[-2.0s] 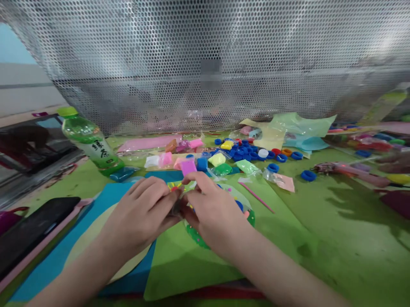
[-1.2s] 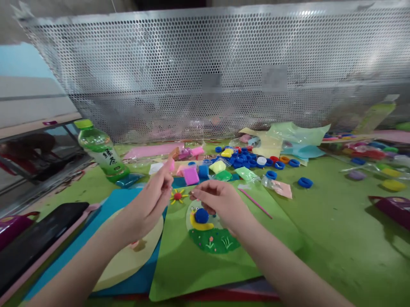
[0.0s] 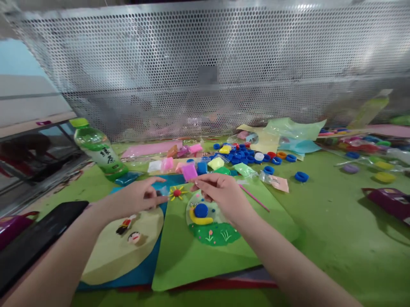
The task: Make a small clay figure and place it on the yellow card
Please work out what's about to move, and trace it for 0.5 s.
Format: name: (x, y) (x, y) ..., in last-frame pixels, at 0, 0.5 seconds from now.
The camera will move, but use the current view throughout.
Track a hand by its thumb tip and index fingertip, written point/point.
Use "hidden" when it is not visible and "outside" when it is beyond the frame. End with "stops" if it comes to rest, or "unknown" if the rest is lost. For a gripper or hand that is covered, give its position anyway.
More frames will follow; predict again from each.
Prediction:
left hand: (167, 191)/(166, 179) (178, 205)/(183, 194)
right hand: (193, 183)/(191, 185) (183, 192)/(186, 198)

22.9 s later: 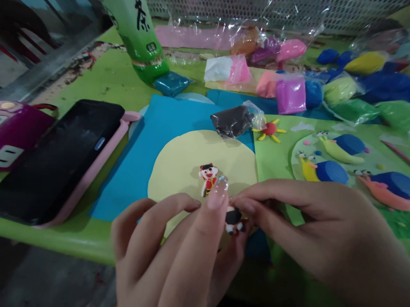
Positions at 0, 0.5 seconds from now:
left hand: (224, 223)/(218, 205) (235, 226)/(221, 217)

